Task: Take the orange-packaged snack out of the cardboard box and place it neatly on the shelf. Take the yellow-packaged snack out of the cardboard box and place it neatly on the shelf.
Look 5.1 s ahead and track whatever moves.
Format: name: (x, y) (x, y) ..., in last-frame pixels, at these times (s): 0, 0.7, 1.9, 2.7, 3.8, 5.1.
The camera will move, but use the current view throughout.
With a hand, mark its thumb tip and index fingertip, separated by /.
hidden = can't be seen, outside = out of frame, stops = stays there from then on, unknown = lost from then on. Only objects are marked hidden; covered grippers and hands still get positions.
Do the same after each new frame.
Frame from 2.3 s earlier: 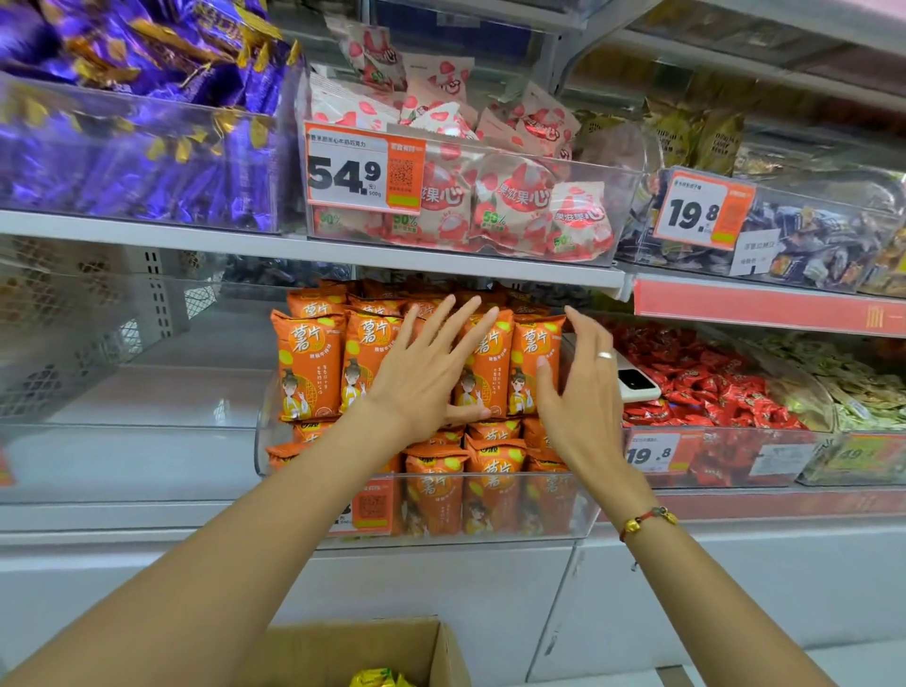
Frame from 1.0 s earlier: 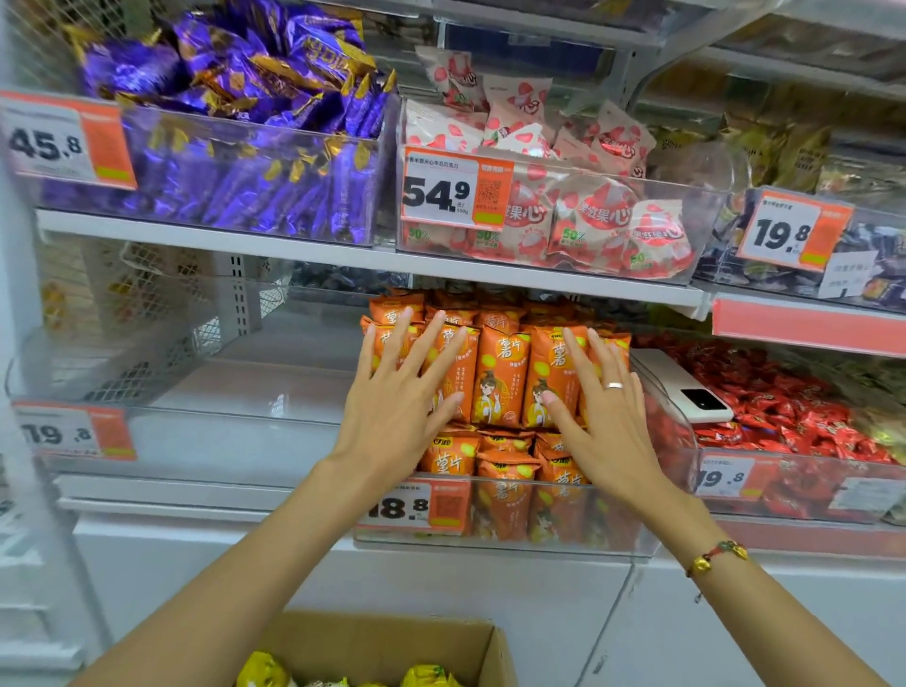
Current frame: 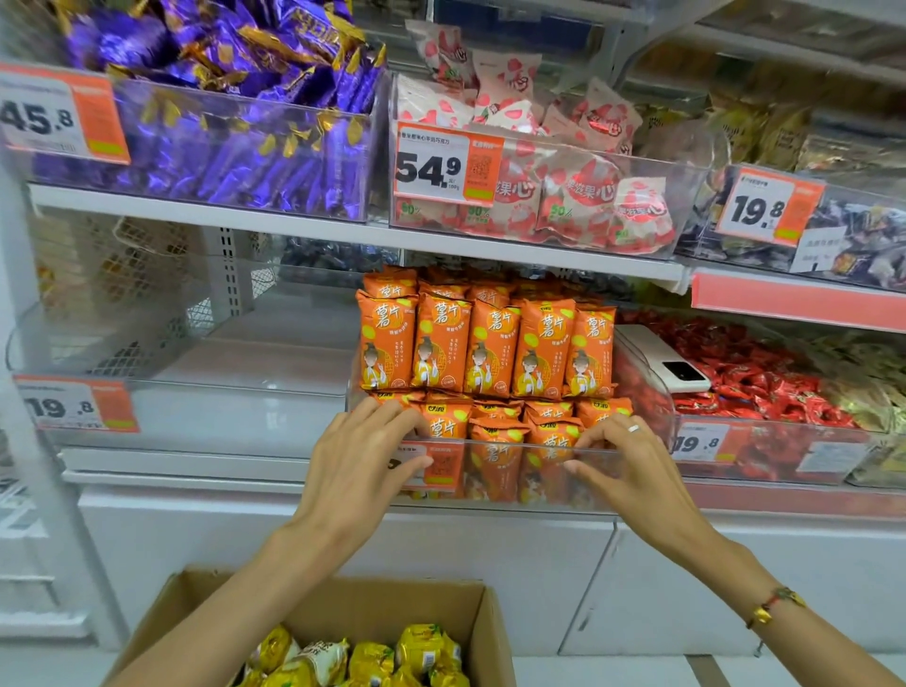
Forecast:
clear plastic bin of orange snack packets: (488, 422) (484, 388) (514, 375) stops
cardboard box of yellow snack packets: (333, 649) (333, 649) outside outside outside outside
yellow and white snack packet: hidden hidden hidden hidden outside (180, 314)
yellow and white snack packet: hidden hidden hidden hidden (141, 639) (25, 326)
left hand: (429, 464)/(423, 442) (433, 410)/(425, 391) (172, 614)/(183, 579) (118, 685)/(117, 681) (144, 623)/(155, 625) (29, 306)/(19, 300)
right hand: (563, 465)/(577, 455) (546, 420)/(557, 409) (354, 613)/(350, 577) (282, 686)/(281, 644) outside/(289, 677) (149, 318)/(162, 328)

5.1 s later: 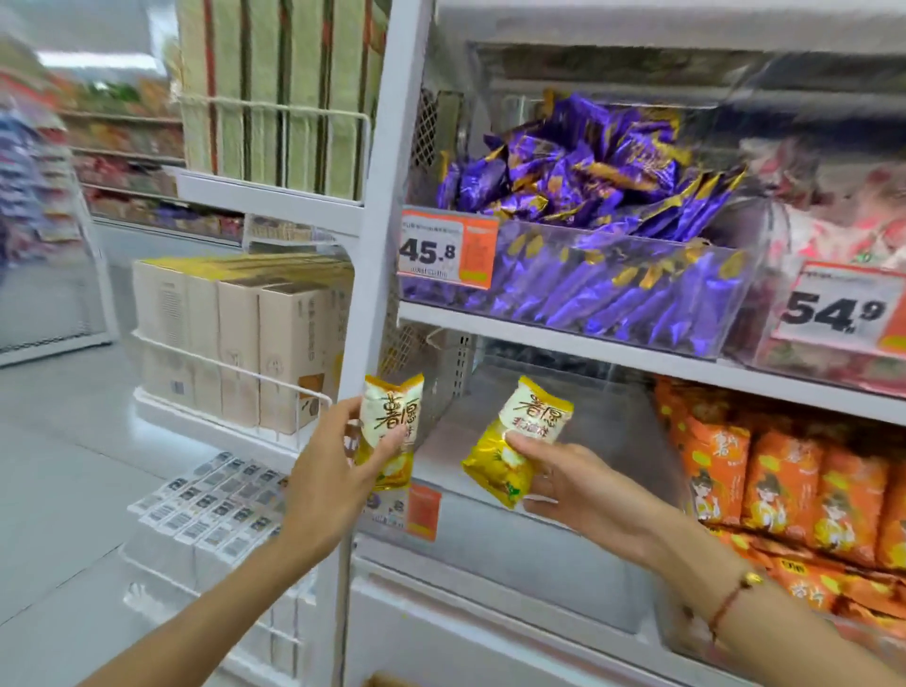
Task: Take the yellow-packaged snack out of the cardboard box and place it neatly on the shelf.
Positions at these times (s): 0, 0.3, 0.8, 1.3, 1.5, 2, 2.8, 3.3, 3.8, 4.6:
yellow and white snack packet: (518, 441) (484, 409) (450, 411) hidden hidden hidden hidden hidden hidden (456, 411)
yellow and white snack packet: (388, 431) (394, 421) (395, 422) (407, 403) (418, 395) (432, 415) stops
left hand: (406, 419)/(385, 405) (402, 402)/(392, 399) (401, 408)/(391, 399) (418, 394)/(398, 377) (423, 380)/(407, 368) (375, 403)/(338, 349) (374, 402)/(337, 352) (374, 405)/(337, 352) (386, 413)/(354, 358) outside
right hand: (502, 446)/(490, 447) (466, 416)/(481, 408) (433, 419)/(457, 406) (436, 432)/(415, 400) (430, 414)/(420, 390) (425, 424)/(442, 406) (424, 419)/(444, 398) (433, 419)/(448, 407) (469, 447)/(466, 426) outside

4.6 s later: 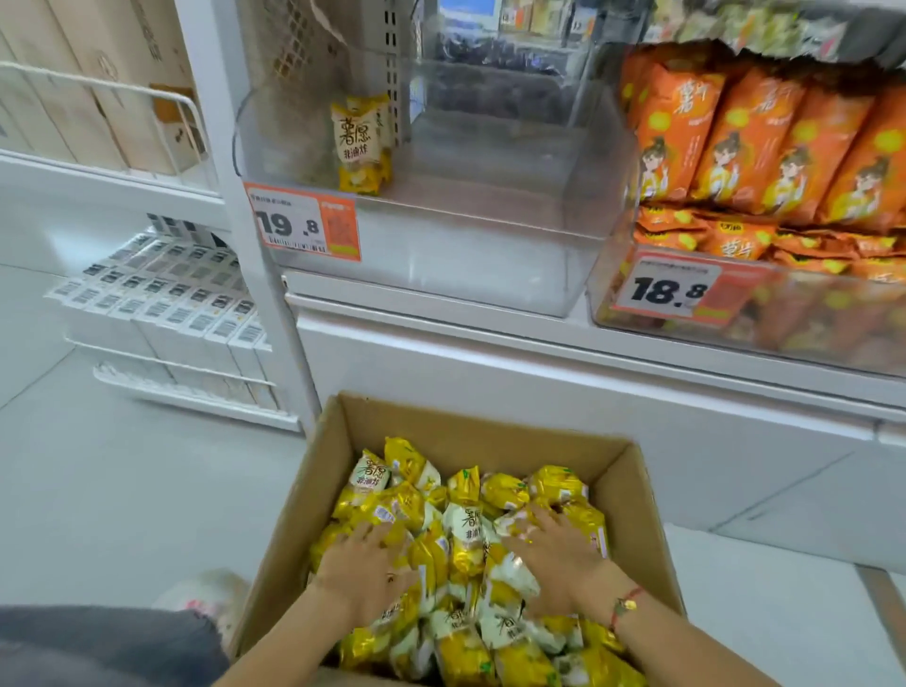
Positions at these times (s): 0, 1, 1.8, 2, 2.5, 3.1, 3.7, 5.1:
yellow and white snack packet: (504, 492) (504, 494) (484, 459) (477, 441) (449, 318) (376, 138) (343, 158) (344, 141)
yellow and white snack packet: hidden (404, 460) (411, 478) (416, 432) (340, 281) (208, 195) (204, 197) (327, 167)
left hand: (425, 568)/(406, 535) (420, 441)/(413, 447) (427, 447)/(437, 456) (423, 402)/(454, 414) (371, 252)/(365, 253) (215, 167)/(221, 158) (210, 181)/(217, 165) (241, 146)/(184, 96)
right hand: (524, 596)/(505, 528) (509, 485)/(508, 464) (501, 487)/(493, 444) (483, 480)/(480, 427) (440, 342)/(465, 265) (354, 156)/(376, 110) (342, 161)/(361, 130) (304, 159)/(339, 142)

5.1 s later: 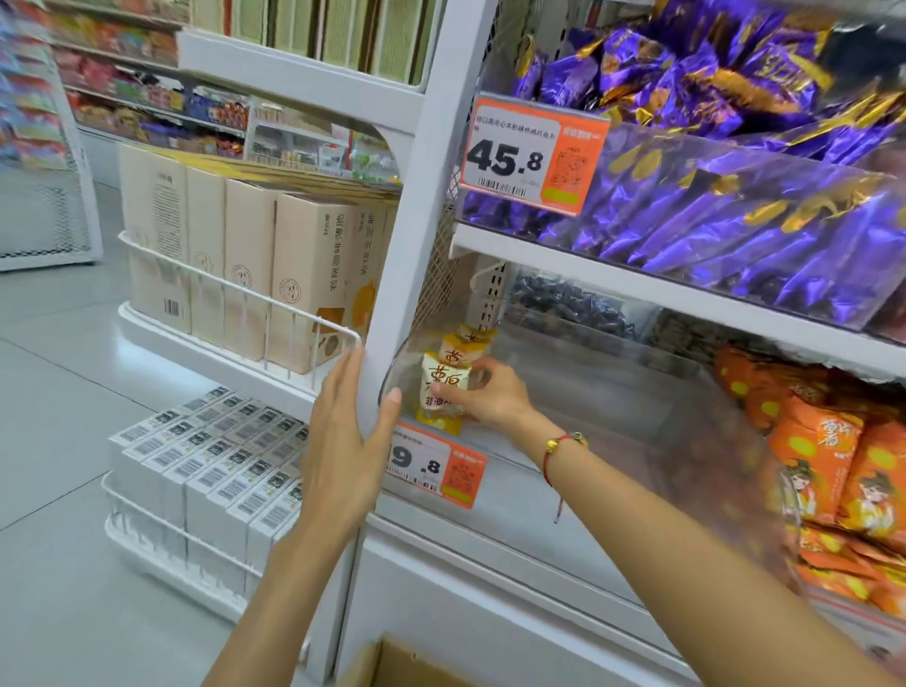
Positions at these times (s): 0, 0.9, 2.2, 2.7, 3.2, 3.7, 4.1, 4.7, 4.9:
yellow and white snack packet: hidden hidden outside outside outside (433, 616) (382, 419) (335, 469) (343, 470)
yellow and white snack packet: hidden hidden hidden hidden outside (579, 648) (566, 378) (432, 403) (432, 392)
left hand: (395, 385)/(357, 333) (387, 390)/(363, 347) outside outside outside (448, 594)/(444, 564) (398, 385)/(379, 380) (356, 439)/(342, 426) (362, 441)/(348, 428)
right hand: (427, 384)/(457, 371) (481, 421)/(480, 366) outside outside outside outside/(556, 630) (534, 390)/(543, 367) (424, 425)/(432, 388) (423, 401)/(434, 374)

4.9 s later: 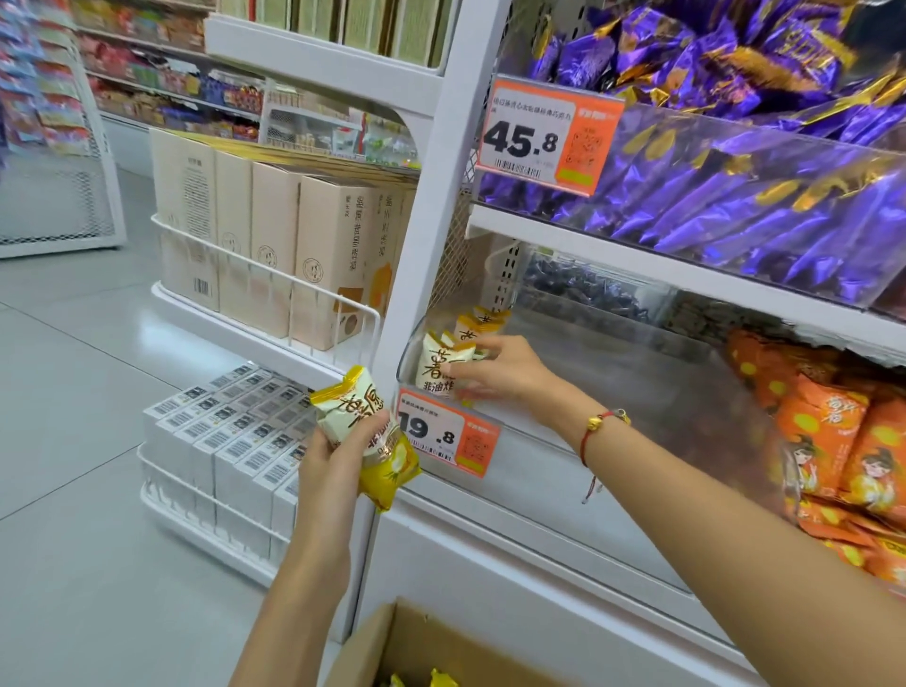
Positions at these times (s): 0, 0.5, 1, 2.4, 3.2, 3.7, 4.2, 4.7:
yellow and white snack packet: (365, 436) (369, 437) (386, 422) (514, 360) (518, 348) stops
left hand: (382, 411)/(369, 399) (390, 414)/(378, 399) (410, 405)/(407, 383) (442, 340)/(392, 284) (445, 347)/(392, 287) (515, 550)/(521, 538) outside outside
right hand: (439, 377)/(449, 352) (432, 370)/(451, 330) (439, 348)/(454, 320) (515, 369)/(522, 325) (531, 360)/(535, 314) (613, 601)/(604, 572) outside outside

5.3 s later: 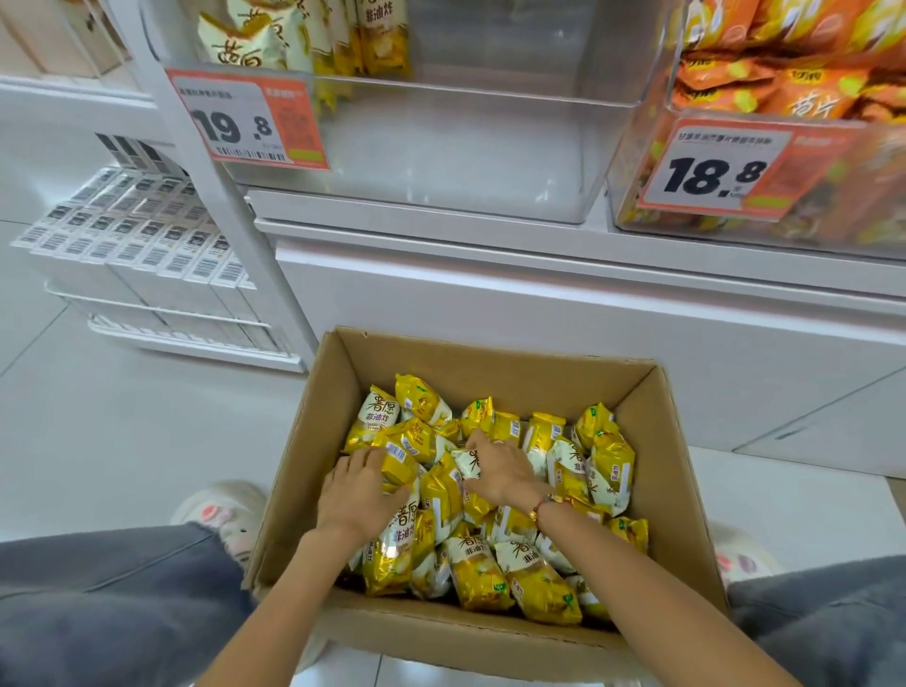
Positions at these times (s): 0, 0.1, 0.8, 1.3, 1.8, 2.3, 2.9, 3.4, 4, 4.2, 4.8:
yellow and white snack packet: (471, 479) (474, 479) (502, 477) (492, 331) (466, 274) outside outside (370, 21) (352, 18) (353, 16) (344, 7)
yellow and white snack packet: (395, 460) (398, 462) (431, 413) (431, 346) (407, 286) outside outside outside outside outside outside
left hand: (410, 479)/(385, 439) (414, 471)/(390, 434) (440, 424)/(420, 403) (444, 366)/(438, 337) (418, 286)/(430, 268) outside outside outside outside outside outside
right hand: (460, 479)/(469, 443) (463, 481)/(470, 445) (524, 530)/(515, 469) (466, 360)/(482, 337) (460, 305)/(495, 240) outside (358, 24)/outside (372, 45)/outside (359, 51)/(393, 13) (354, 53)/(388, 44) (353, 31)/(379, 44)

